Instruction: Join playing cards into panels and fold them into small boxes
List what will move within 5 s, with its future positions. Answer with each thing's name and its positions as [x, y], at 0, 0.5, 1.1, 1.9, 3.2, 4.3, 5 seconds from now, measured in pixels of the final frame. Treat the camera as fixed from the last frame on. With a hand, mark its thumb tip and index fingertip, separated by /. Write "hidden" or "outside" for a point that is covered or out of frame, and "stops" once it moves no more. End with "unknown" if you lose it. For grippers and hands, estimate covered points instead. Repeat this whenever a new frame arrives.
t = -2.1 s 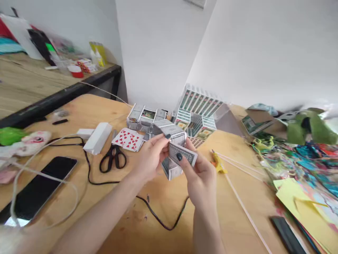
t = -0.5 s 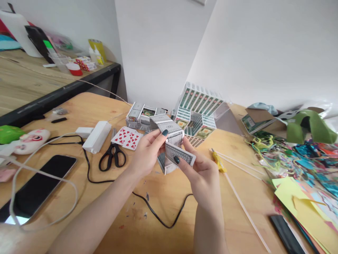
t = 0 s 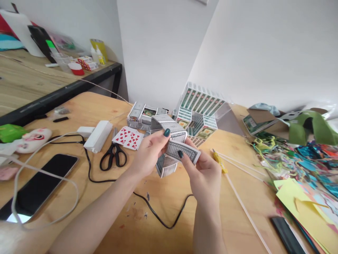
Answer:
grey playing-card box: [171, 147] [175, 152] [174, 168] [183, 161] [192, 162] [195, 162] [192, 162]
left hand: [173, 134]/[179, 134] [179, 142]/[183, 137] [172, 137]/[174, 136] [178, 149]/[178, 133] [177, 149]/[176, 129] [176, 145]/[180, 129] [171, 141]/[175, 146]
right hand: [183, 155]/[184, 142] [188, 149]/[190, 151] [194, 145]/[188, 137] [194, 144]/[196, 137] [202, 144]/[205, 140] [203, 144]/[212, 138] [201, 144]/[208, 137]

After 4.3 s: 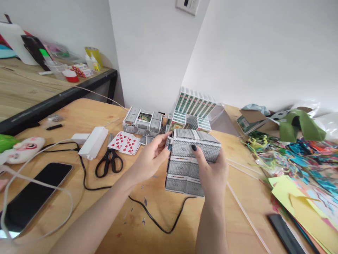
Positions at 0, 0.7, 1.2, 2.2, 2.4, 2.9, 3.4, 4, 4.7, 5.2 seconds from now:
grey playing-card box: [190, 164] [187, 164] [183, 165] [181, 165] [181, 165] [184, 162] [185, 161] [185, 163] [170, 151] [179, 146]
left hand: [170, 148]/[174, 133] [166, 145]/[170, 149] [161, 143]/[167, 135] [160, 140]/[165, 132] [158, 141]/[162, 133] [166, 142]/[170, 130] [163, 143]/[168, 135] [170, 148]/[174, 141] [177, 159]/[173, 147] [179, 164]/[175, 140]
right hand: [196, 146]/[205, 140] [194, 146]/[202, 139] [193, 147]/[199, 140] [190, 147]/[202, 137] [188, 148]/[204, 137] [195, 147]/[204, 140] unknown

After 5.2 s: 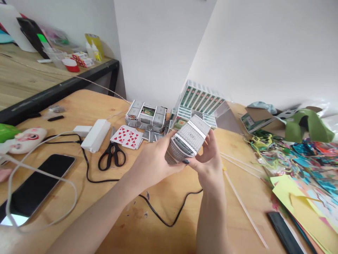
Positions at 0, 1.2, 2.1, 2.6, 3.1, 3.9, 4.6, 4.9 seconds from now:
grey playing-card box: [186, 143] [174, 157] [185, 139] [180, 150] [181, 156] [178, 159] [162, 139] [161, 139]
yellow hot glue gun: [215, 162] [215, 162] [215, 162] [215, 162] [219, 160] [219, 159] hidden [230, 132]
left hand: [185, 161]/[181, 135] [186, 161]/[174, 150] [175, 158]/[180, 139] [173, 165]/[174, 143] [174, 169]/[183, 150] [164, 165]/[180, 150] [155, 150]/[168, 135] [155, 151]/[168, 136]
right hand: [185, 157]/[206, 124] [189, 150]/[189, 132] [204, 154]/[211, 139] unknown

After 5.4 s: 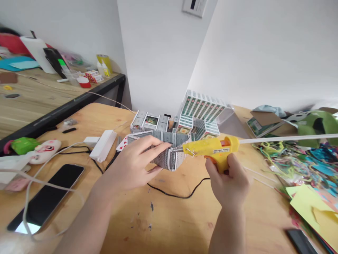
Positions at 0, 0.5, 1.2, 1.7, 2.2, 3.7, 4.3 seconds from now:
grey playing-card box: [163, 150] [164, 150] [168, 164] [166, 160] [176, 168] [180, 163] [182, 162]
yellow hot glue gun: [214, 149] [215, 150] [224, 170] [221, 173] [216, 178] stops
left hand: [158, 160]/[170, 147] [159, 162]/[171, 149] [162, 171]/[173, 151] [170, 167]/[178, 150] [177, 175]/[188, 157] [175, 172]/[177, 151] [177, 169]/[180, 152]
right hand: [214, 161]/[226, 177] [215, 163]/[228, 179] [219, 174]/[222, 177] unknown

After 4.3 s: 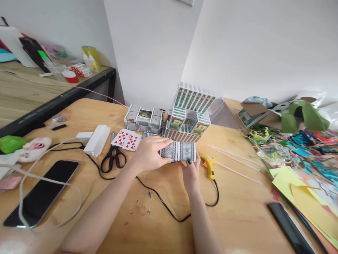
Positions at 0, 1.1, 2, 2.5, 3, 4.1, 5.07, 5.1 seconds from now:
grey playing-card box: [176, 152] [172, 146] [172, 146] [170, 146] [170, 146] [169, 149] [162, 154] [162, 154]
left hand: [171, 158]/[174, 142] [171, 154]/[173, 143] [170, 153]/[172, 141] [169, 152]/[171, 141] [167, 152]/[170, 140] [167, 159]/[171, 147] [156, 164]/[162, 153] [156, 164]/[162, 153]
right hand: [189, 160]/[193, 150] [177, 158]/[176, 152] [173, 159]/[175, 150] [174, 155]/[173, 151] [178, 155]/[175, 150] [174, 151]/[175, 156] [160, 165]/[171, 158] [160, 165]/[171, 157]

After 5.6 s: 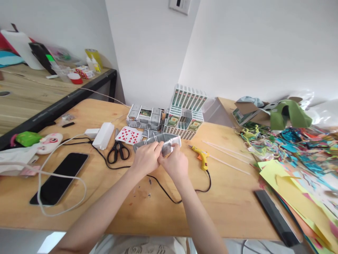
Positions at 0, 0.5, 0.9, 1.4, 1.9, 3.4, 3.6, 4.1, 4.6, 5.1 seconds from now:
grey playing-card box: [161, 144] [158, 144] [160, 142] [159, 144] [174, 150] [168, 153] [167, 151] [169, 148] [168, 141] [168, 145]
red hearts playing card: [129, 135] [129, 135] [129, 135] [129, 135] [129, 135] [130, 135] [130, 135] [128, 133] [167, 155] [180, 139]
left hand: [158, 152]/[162, 144] [162, 155]/[166, 148] [160, 156]/[164, 149] [162, 157]/[166, 151] [155, 159]/[156, 142] [138, 144]/[136, 136] [137, 145]/[137, 138] [132, 141]/[132, 137] [160, 173]/[164, 158] [164, 153]/[160, 130]
right hand: [161, 153]/[172, 146] [164, 156]/[172, 148] [161, 156]/[171, 152] [163, 160]/[170, 154] [183, 160]/[180, 149] [169, 167]/[172, 154] [170, 166]/[172, 153] [176, 162]/[186, 142] [157, 176]/[181, 146] [174, 155]/[198, 126]

